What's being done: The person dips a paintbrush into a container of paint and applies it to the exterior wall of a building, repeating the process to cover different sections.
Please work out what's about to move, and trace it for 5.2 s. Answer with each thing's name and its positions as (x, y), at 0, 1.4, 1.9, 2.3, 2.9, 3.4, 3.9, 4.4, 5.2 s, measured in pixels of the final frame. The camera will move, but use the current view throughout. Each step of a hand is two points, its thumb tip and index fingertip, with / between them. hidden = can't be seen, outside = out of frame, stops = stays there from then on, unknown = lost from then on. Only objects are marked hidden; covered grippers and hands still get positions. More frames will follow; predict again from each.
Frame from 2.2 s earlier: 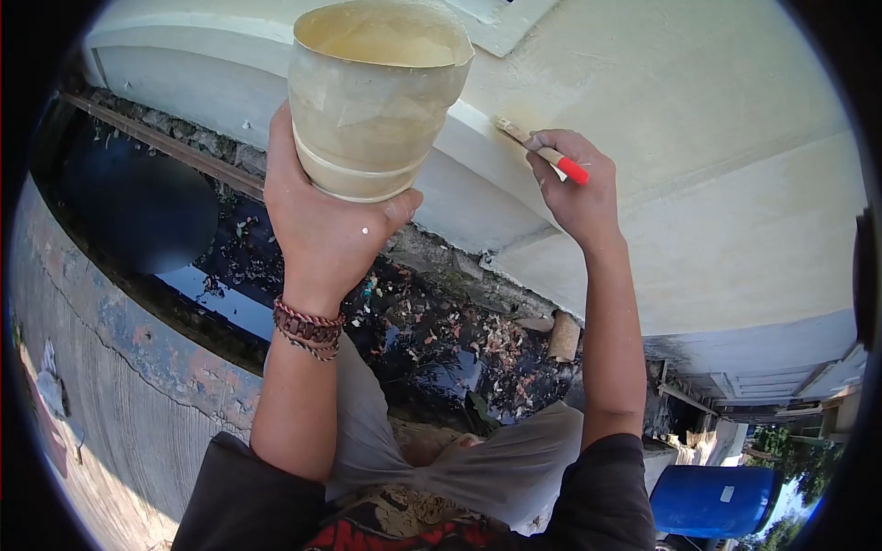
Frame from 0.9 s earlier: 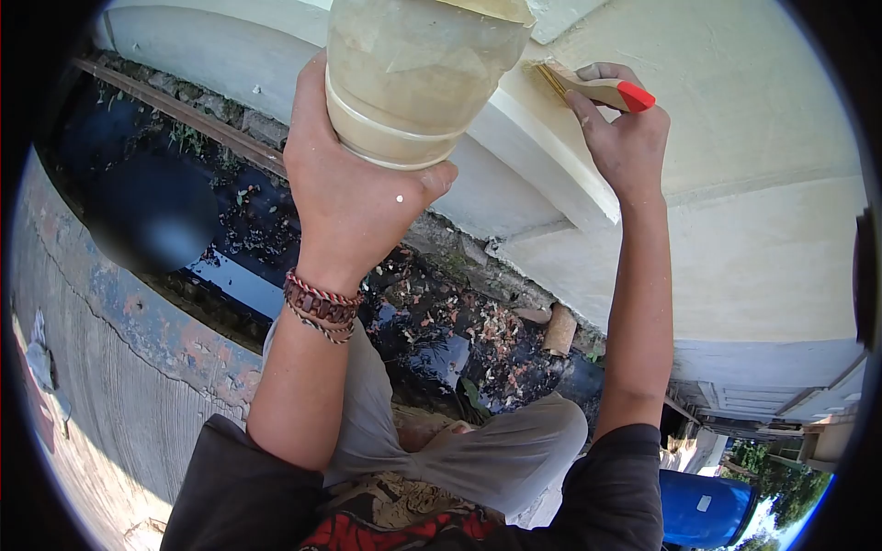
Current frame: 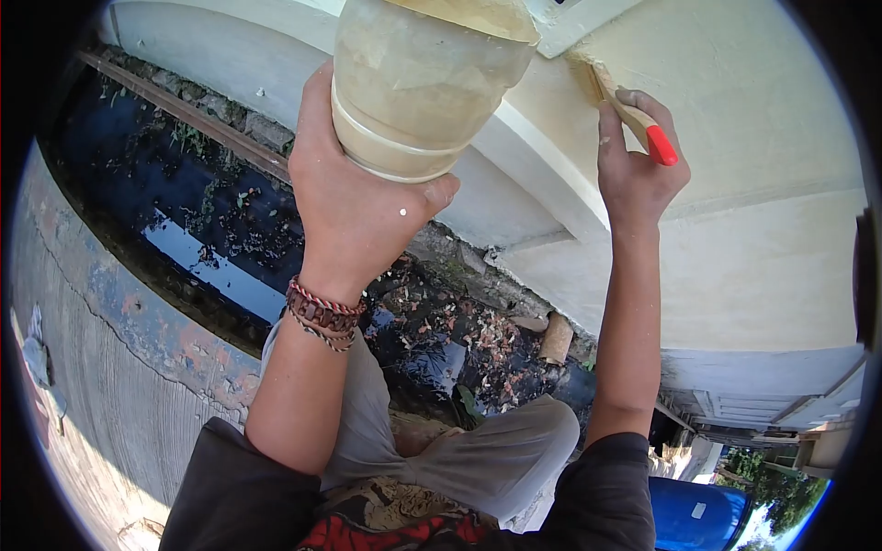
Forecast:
cut plastic paint container: (423, 80) (425, 77) (444, 83) (450, 86) (444, 81) (427, 74) (418, 70) (435, 78) (446, 77)
paintbrush with red-tipped handle: (626, 110) (569, 165) (548, 183) (610, 145) (558, 154) (583, 138) (596, 115) (724, 108) (578, 186)
left hand: (445, 166)/(372, 68) (455, 175)/(381, 75) (474, 186)/(397, 82) (481, 187)/(408, 83) (474, 181)/(397, 78) (462, 171)/(388, 76) (457, 166)/(378, 72) (476, 170)/(399, 73) (494, 174)/(408, 77)
right hand: (604, 111)/(613, 94) (576, 167)/(574, 153) (560, 181)/(555, 168) (602, 163)/(598, 149) (558, 163)/(551, 150) (575, 154)/(572, 138) (584, 127)/(578, 113) (687, 101)/(696, 87) (573, 203)/(570, 188)

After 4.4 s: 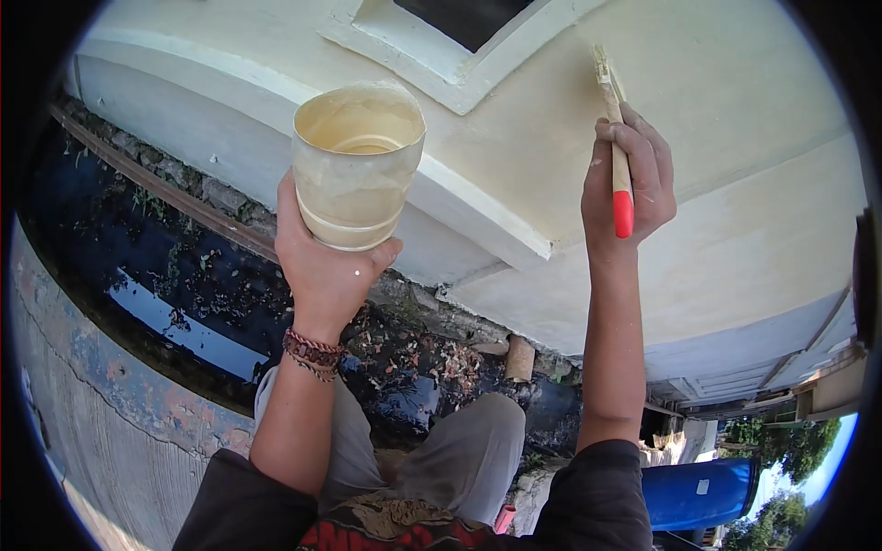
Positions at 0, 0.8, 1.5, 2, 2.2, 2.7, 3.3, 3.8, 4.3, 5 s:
cut plastic paint container: (357, 167) (365, 167) (374, 181) (459, 217) (474, 222) (448, 211) (426, 207) (439, 215) (401, 207) (418, 210)
paintbrush with red-tipped handle: (616, 138) (498, 228) (467, 328) (512, 342) (517, 338) (528, 321) hidden hidden hidden hidden
left hand: (398, 239)/(328, 166) (413, 241)/(335, 170) (427, 262)/(344, 174) (489, 285)/(438, 209) (504, 291)/(457, 218) (483, 285)/(433, 206) (469, 289)/(402, 200) (465, 288)/(407, 198) (433, 278)/(372, 189) (449, 284)/(390, 192)
right hand: (581, 139)/(585, 127) (497, 243)/(490, 231) (465, 325)/(470, 318) (523, 339)/(520, 333) (524, 340)/(522, 332) (536, 326)/(536, 319) unknown

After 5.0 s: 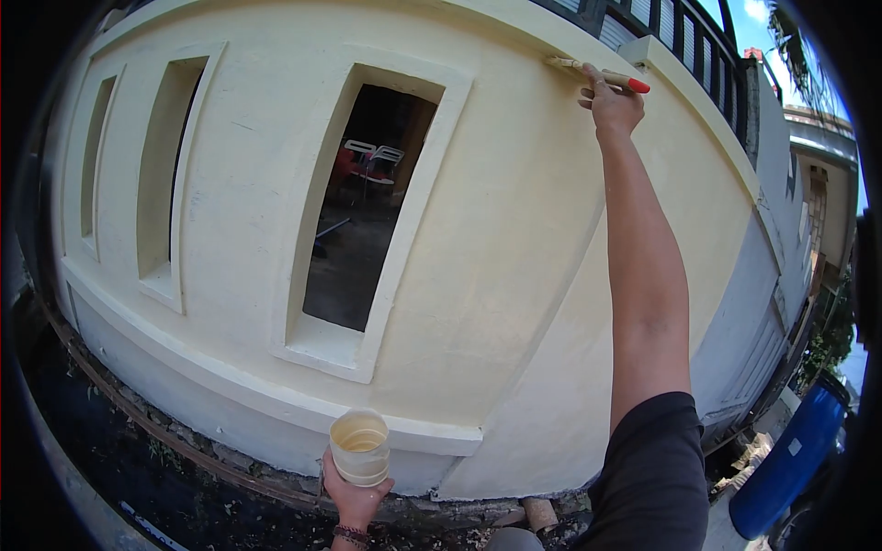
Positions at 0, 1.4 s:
paintbrush with red-tipped handle: (601, 74) (564, 61)
right hand: (582, 64)/(595, 74) (555, 61)/(573, 71)

